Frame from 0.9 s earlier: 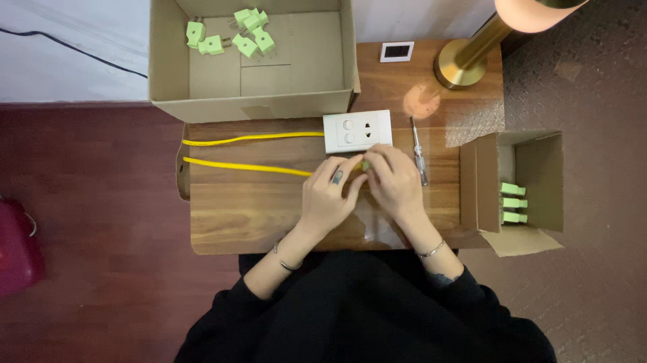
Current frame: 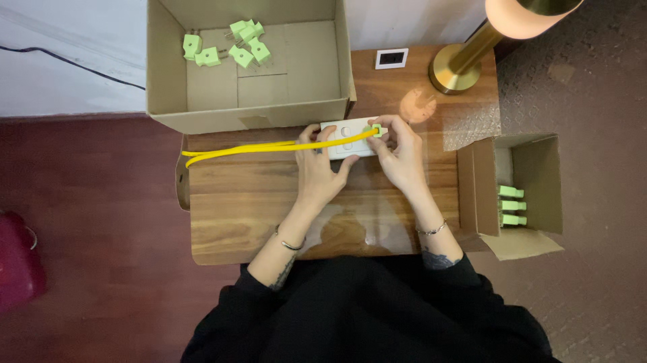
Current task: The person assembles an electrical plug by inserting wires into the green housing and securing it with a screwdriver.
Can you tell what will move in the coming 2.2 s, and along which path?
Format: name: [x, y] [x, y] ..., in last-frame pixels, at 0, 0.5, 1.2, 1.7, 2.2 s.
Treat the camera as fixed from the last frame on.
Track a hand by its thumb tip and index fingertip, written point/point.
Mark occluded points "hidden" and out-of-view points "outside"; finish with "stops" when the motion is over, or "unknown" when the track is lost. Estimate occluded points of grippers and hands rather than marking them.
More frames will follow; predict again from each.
left hand: [356, 155]/[334, 127] [356, 156]/[339, 130] [355, 156]/[346, 131] [350, 155]/[345, 135] [344, 144]/[343, 134]

